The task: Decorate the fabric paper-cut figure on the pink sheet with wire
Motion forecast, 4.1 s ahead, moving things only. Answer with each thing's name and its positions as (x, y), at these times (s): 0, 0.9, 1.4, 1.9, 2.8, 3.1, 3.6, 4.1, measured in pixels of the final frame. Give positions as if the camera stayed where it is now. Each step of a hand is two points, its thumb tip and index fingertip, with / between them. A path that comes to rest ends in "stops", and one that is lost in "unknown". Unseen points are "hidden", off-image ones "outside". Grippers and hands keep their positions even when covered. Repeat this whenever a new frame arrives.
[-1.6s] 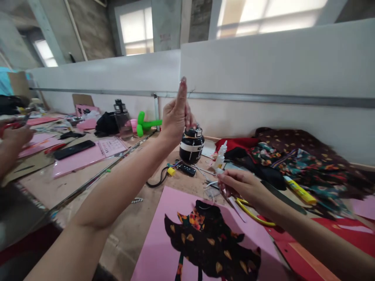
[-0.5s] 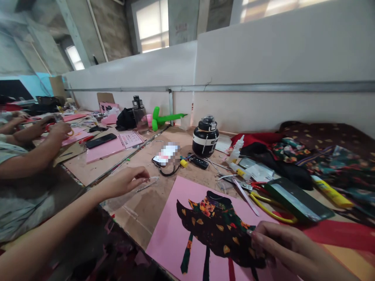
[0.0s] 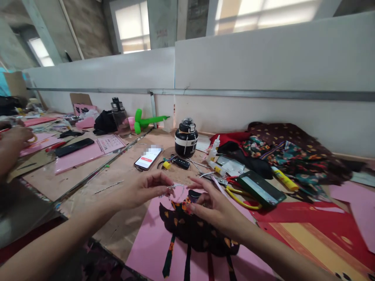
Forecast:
short silver twisted wire: (175, 187) (208, 185) (208, 187) (214, 197) (209, 196) (209, 194) (205, 191) (210, 198)
left hand: (170, 189)/(172, 187) (196, 183)/(193, 190) (191, 180)/(184, 182) (210, 201)/(209, 208) (196, 199)/(202, 197) (205, 210)/(210, 199) (206, 203)/(204, 204) (211, 214)/(206, 213)
right hand: (189, 205)/(188, 181) (215, 184)/(215, 191) (223, 186)/(216, 192) (219, 179)/(207, 196) (214, 180)/(215, 209) (208, 192)/(215, 208) (212, 188)/(204, 196) (210, 192)/(208, 195)

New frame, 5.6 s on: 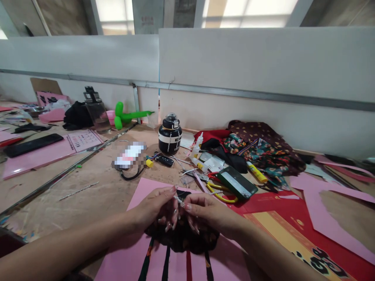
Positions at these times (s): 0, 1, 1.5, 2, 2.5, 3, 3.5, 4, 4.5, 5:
short silver twisted wire: (179, 200) (180, 198) (181, 202) (180, 202) (180, 201) (182, 200) (183, 201) (180, 196) (215, 195) (215, 195)
left hand: (177, 187)/(178, 209) (174, 184)/(180, 209) (175, 187)/(182, 215) (177, 190)/(182, 218) (181, 193)/(179, 209) (179, 189)/(179, 208) (185, 195)/(180, 209) (179, 189)/(175, 201) (178, 189)/(180, 199) (172, 187)/(195, 199)
right hand: (184, 204)/(186, 215) (185, 200)/(188, 210) (183, 201)/(188, 215) (182, 201)/(189, 213) (182, 202)/(187, 213) (185, 200)/(189, 210) (185, 203)/(191, 213) (190, 194)/(184, 180) (177, 221)/(175, 187) (172, 226)/(178, 188)

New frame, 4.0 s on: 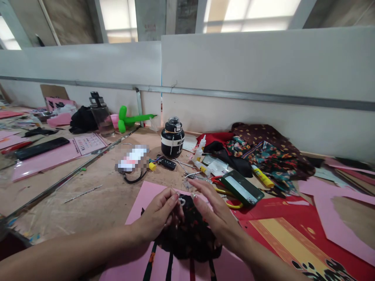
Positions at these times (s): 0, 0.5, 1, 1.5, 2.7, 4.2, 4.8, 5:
short silver twisted wire: (182, 201) (218, 202) stops
left hand: (182, 194)/(177, 206) (181, 194)/(182, 204) (174, 192)/(197, 204) (182, 195)/(182, 208) (183, 198)/(183, 209) (185, 202)/(183, 216) stops
right hand: (192, 199)/(186, 184) (180, 226)/(178, 192) (175, 232)/(180, 192) (203, 200)/(178, 189) (194, 211)/(179, 192) (197, 208)/(177, 192) (192, 219)/(177, 196) (192, 217)/(178, 196)

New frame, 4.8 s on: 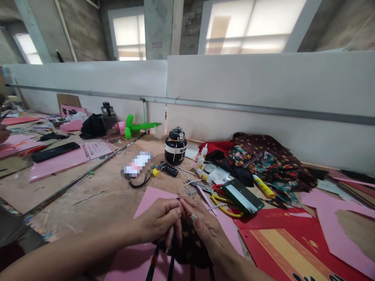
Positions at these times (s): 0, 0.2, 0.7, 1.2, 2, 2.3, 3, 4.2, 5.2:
left hand: (186, 208)/(184, 220) (186, 207)/(185, 219) (185, 205)/(186, 217) (185, 205)/(186, 217) (183, 207)/(182, 219) (183, 206)/(182, 219) (184, 189)/(184, 211) (186, 200)/(181, 215) (154, 172)/(157, 170)
right hand: (192, 222)/(179, 200) (193, 221)/(180, 200) (193, 221)/(180, 200) (189, 222)/(180, 199) (209, 199)/(182, 197) (208, 203)/(181, 199) (214, 195)/(189, 192) unknown

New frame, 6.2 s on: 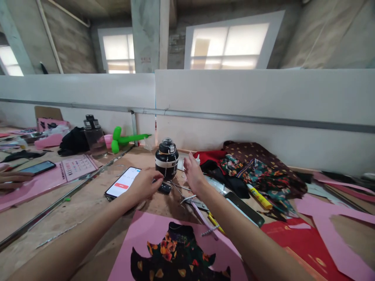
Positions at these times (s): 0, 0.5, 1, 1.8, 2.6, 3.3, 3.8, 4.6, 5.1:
long silver twisted wire: (59, 235) (59, 235) (59, 235) (59, 235) (59, 235) (70, 236) (132, 224) (210, 256) (205, 250)
right hand: (189, 152)/(180, 153) (183, 151)/(174, 151) (180, 149)/(171, 151) (166, 153)/(173, 154) (205, 224)/(187, 211) (203, 272)/(187, 254) (207, 257)/(195, 248) (211, 226)/(215, 242) (222, 211)/(219, 222)

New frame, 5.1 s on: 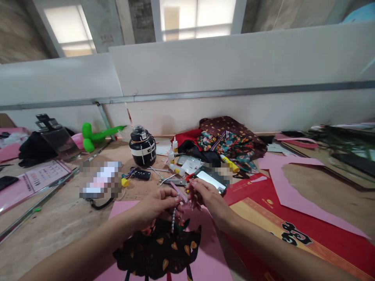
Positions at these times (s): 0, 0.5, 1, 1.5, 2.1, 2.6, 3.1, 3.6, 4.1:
left hand: (184, 199)/(181, 201) (183, 194)/(184, 198) (169, 196)/(176, 183) (169, 205)/(178, 193) (181, 221)/(185, 201) (179, 217)/(181, 196) (180, 219)/(182, 200) (171, 213)/(181, 200) (180, 214)/(189, 185)
right hand: (190, 181)/(188, 191) (189, 191)/(177, 183) (189, 211)/(176, 185) (188, 216)/(173, 190) (192, 208)/(176, 202) (191, 210)/(173, 190) (192, 214)/(172, 192) (189, 217)/(172, 191) (197, 223)/(184, 187)

